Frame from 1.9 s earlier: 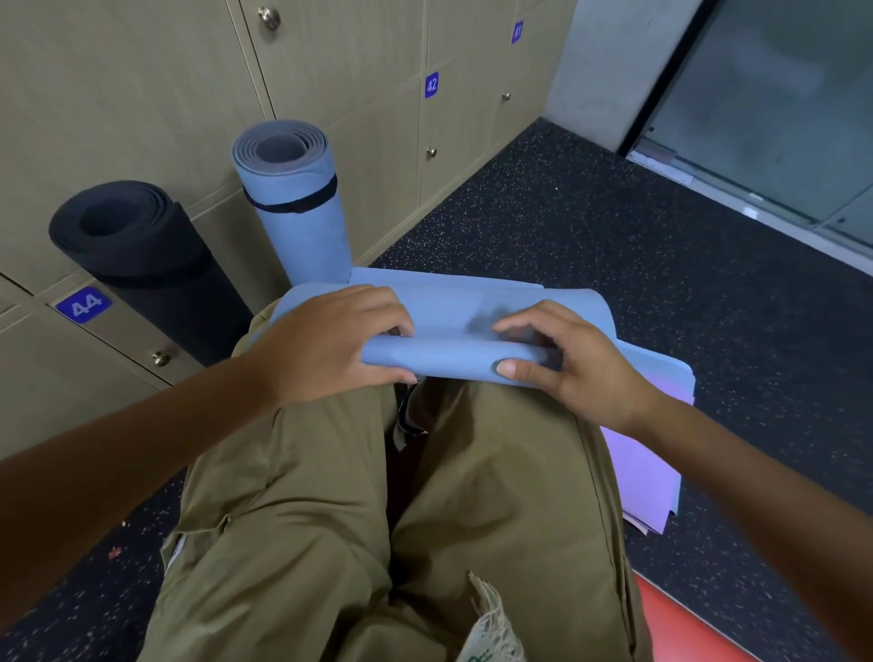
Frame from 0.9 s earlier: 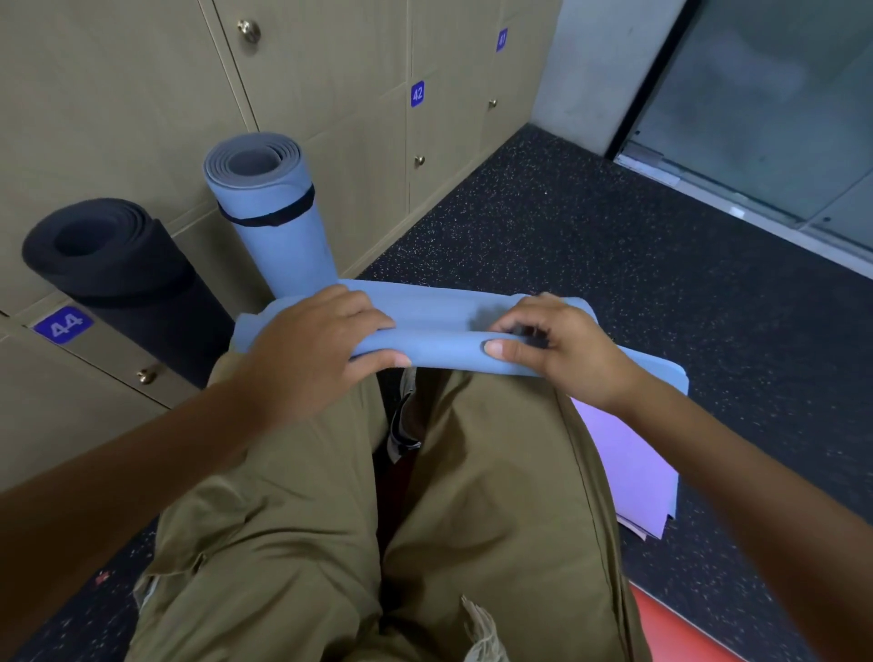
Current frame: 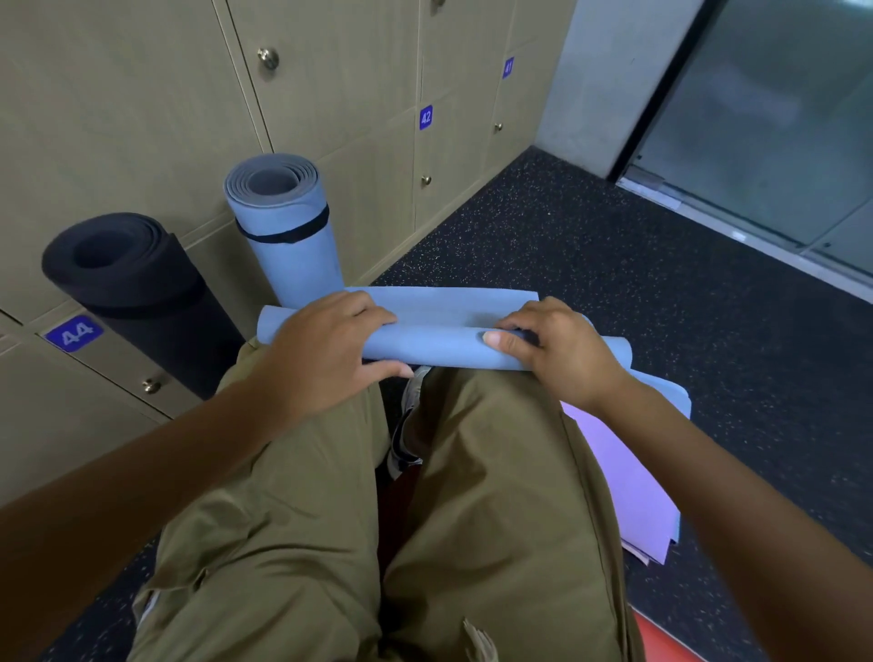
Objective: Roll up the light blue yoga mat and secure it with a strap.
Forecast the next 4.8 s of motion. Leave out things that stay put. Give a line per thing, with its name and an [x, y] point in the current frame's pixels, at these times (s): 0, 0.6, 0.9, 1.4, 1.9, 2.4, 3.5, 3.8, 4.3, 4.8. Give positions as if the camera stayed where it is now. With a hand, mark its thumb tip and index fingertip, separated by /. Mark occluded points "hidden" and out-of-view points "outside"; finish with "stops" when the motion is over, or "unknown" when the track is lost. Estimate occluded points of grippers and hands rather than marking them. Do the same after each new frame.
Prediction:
light blue yoga mat: [443, 338] [448, 325] [448, 318] [448, 303] [446, 248] [455, 317] [433, 445] [434, 442] [431, 429] [430, 415]
left hand: [408, 366]/[385, 323] [414, 319]/[384, 326] [407, 323]/[375, 300] [419, 332]/[371, 289] [412, 263]/[348, 215] [398, 369]/[305, 297] [393, 561]/[358, 501] [395, 535]/[356, 492] [387, 478]/[347, 466] [395, 473]/[361, 456]
right hand: [484, 334]/[498, 346] [485, 340]/[494, 321] [487, 318]/[495, 327] [481, 311]/[495, 301] [487, 264]/[523, 216] [516, 376]/[554, 282] [482, 541]/[513, 482] [488, 529]/[497, 472] [487, 478]/[494, 443] [487, 448]/[487, 434]

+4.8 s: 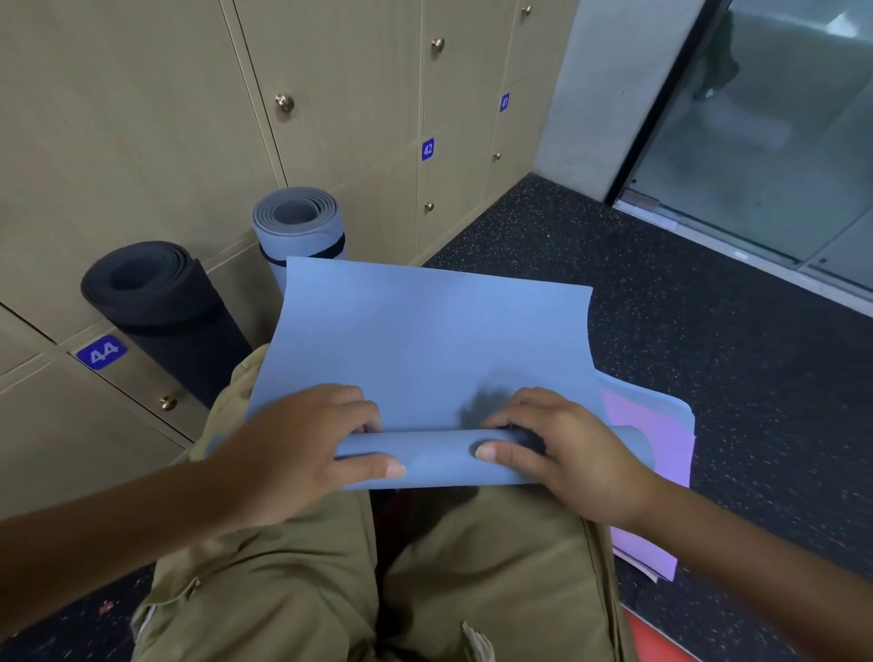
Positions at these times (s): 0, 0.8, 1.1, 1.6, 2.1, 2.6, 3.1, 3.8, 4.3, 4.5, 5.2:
light blue yoga mat: [430, 416] [433, 398] [442, 390] [441, 380] [443, 369] [445, 354] [440, 347] [445, 334] [437, 317] [445, 295] [431, 441]
left hand: [398, 467]/[368, 455] [412, 429]/[392, 416] [418, 405]/[396, 404] [418, 367]/[400, 377] [424, 375]/[397, 373] [427, 341]/[406, 346] [426, 369]/[409, 333] [428, 343]/[406, 311] [420, 347]/[387, 305] [422, 320]/[379, 281] [415, 487]/[398, 414]
right hand: [482, 446]/[484, 436] [493, 394]/[495, 411] [491, 375]/[494, 386] [504, 377]/[500, 377] [496, 348]/[502, 369] [486, 344]/[493, 351] [476, 319]/[498, 349] [491, 305]/[495, 330] [477, 308]/[487, 307] [478, 326]/[504, 272] [489, 508]/[517, 423]

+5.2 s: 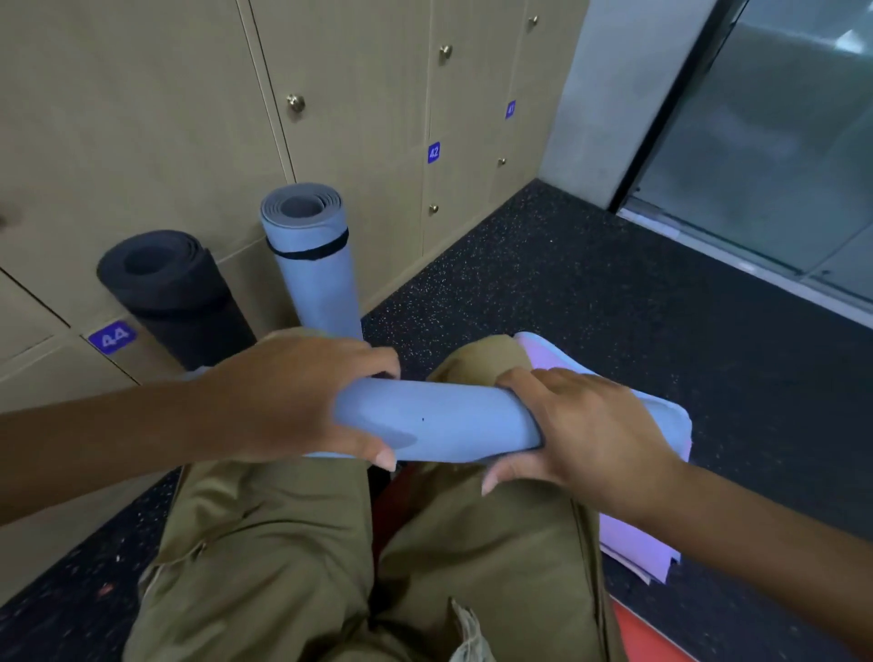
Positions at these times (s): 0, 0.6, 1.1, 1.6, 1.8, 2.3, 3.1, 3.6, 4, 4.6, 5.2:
light blue yoga mat: [423, 419] [422, 458] [423, 431] [442, 409] [452, 397] [455, 370] [452, 347] [429, 394] [425, 387] [528, 371] [510, 379]
left hand: [405, 459]/[393, 394] [396, 481]/[384, 448] [424, 466]/[394, 411] [428, 397]/[402, 389] [446, 400]/[423, 376] [472, 402]/[434, 360] [502, 367]/[484, 308] [461, 420]/[452, 366] [475, 401]/[443, 349] [574, 388]/[550, 320] [665, 474]/[673, 409]
right hand: [475, 483]/[506, 407] [464, 497]/[479, 431] [466, 441]/[483, 428] [486, 406]/[499, 390] [489, 390]/[492, 385] [539, 329]/[562, 334] [458, 228]/[461, 178] [406, 331]/[400, 260] [398, 338]/[392, 272] [581, 306]/[583, 244] outside

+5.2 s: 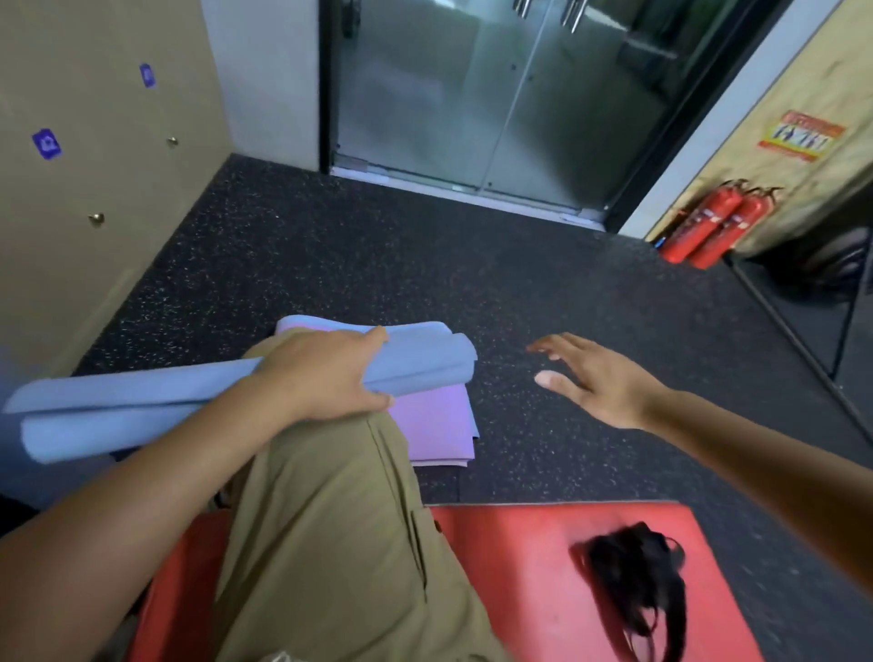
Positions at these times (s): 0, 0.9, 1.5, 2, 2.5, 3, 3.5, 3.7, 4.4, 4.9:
light blue yoga mat: [225, 382] [248, 380] [263, 380] [238, 385] [187, 399] [194, 404] [290, 346] [203, 374] [131, 374] [123, 355]
black elastic strap: hidden hidden [601, 546] [540, 464] [486, 393] [432, 356] [337, 275] [267, 281] [208, 318] [205, 368]
black elastic strap: [668, 621] [668, 621] [658, 661] outside outside outside hidden hidden hidden hidden
left hand: [397, 392]/[388, 336] [428, 381]/[399, 351] [434, 385]/[401, 353] [424, 383]/[383, 359] [389, 379]/[352, 351] [385, 411]/[342, 360] [295, 316]/[327, 298] [234, 259]/[279, 278] [175, 285]/[207, 296] [126, 291]/[181, 300]
right hand: [539, 372]/[532, 352] [603, 569]/[603, 554] [610, 543]/[605, 546] [535, 434]/[506, 442] [466, 392]/[450, 363] [409, 373]/[409, 333] [331, 305]/[331, 248] [284, 313]/[254, 254] [221, 309]/[170, 233] [163, 299]/[163, 181]

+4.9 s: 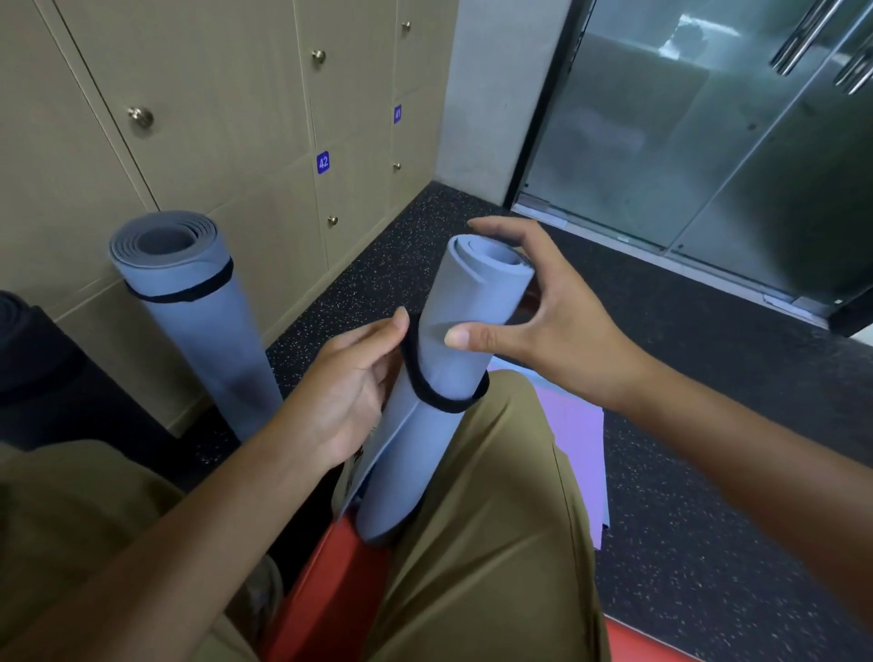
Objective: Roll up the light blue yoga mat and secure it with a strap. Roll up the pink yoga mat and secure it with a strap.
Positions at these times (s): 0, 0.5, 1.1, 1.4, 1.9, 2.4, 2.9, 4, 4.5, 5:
light blue yoga mat: [431, 389] [419, 386] [316, 324] [239, 391] [223, 457] [243, 500] [221, 508] [221, 508] [221, 508] hidden
pink yoga mat: [573, 450] [573, 450] [573, 450] [573, 450] [573, 450] [573, 450] [573, 450] [471, 424] [473, 413] [510, 397]
black elastic strap: [434, 393] [417, 353] [295, 365] [250, 370] [264, 407] [273, 430] hidden [280, 411] [280, 411] hidden
left hand: [404, 313]/[426, 325] [431, 353]/[410, 281] [353, 319]/[279, 239] [274, 349]/[229, 291] [251, 438]/[219, 399] [268, 428]/[240, 404] [325, 385]/[319, 385] [378, 362]/[379, 364] [393, 341]/[393, 347] [440, 301]/[437, 304]
right hand: [450, 337]/[471, 232] [426, 275]/[474, 199] [299, 251]/[336, 182] [300, 275]/[318, 233] [359, 309]/[362, 297] [357, 313]/[362, 309] [391, 344]/[397, 344] [437, 359]/[447, 337] [443, 352]/[448, 342] [508, 330]/[500, 323]

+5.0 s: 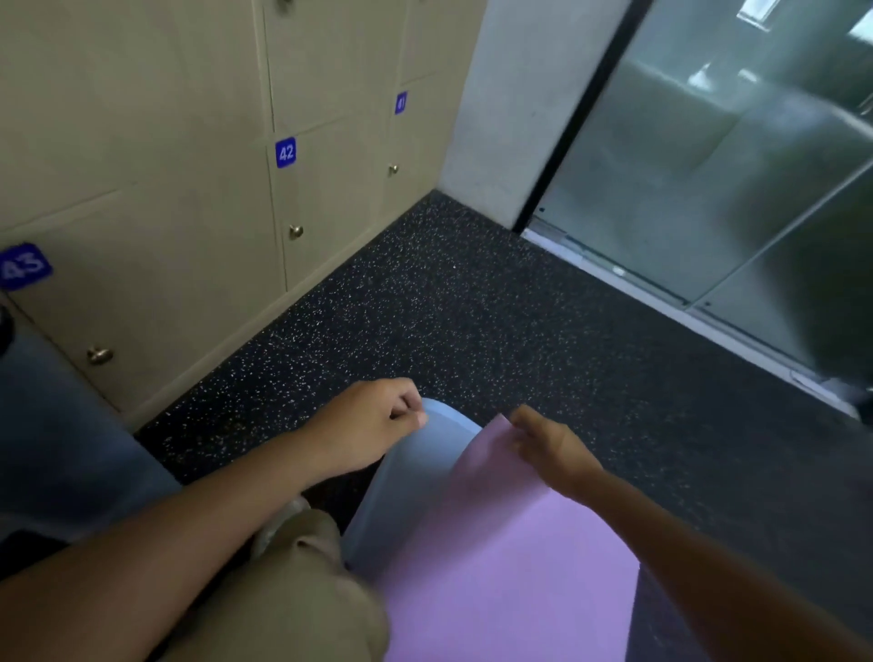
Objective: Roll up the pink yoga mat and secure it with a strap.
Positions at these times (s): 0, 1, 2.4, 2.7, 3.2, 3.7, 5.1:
pink yoga mat: [518, 566] outside hidden hidden hidden hidden hidden
left hand: [426, 416]/[421, 417] [856, 304]/[778, 361] unknown

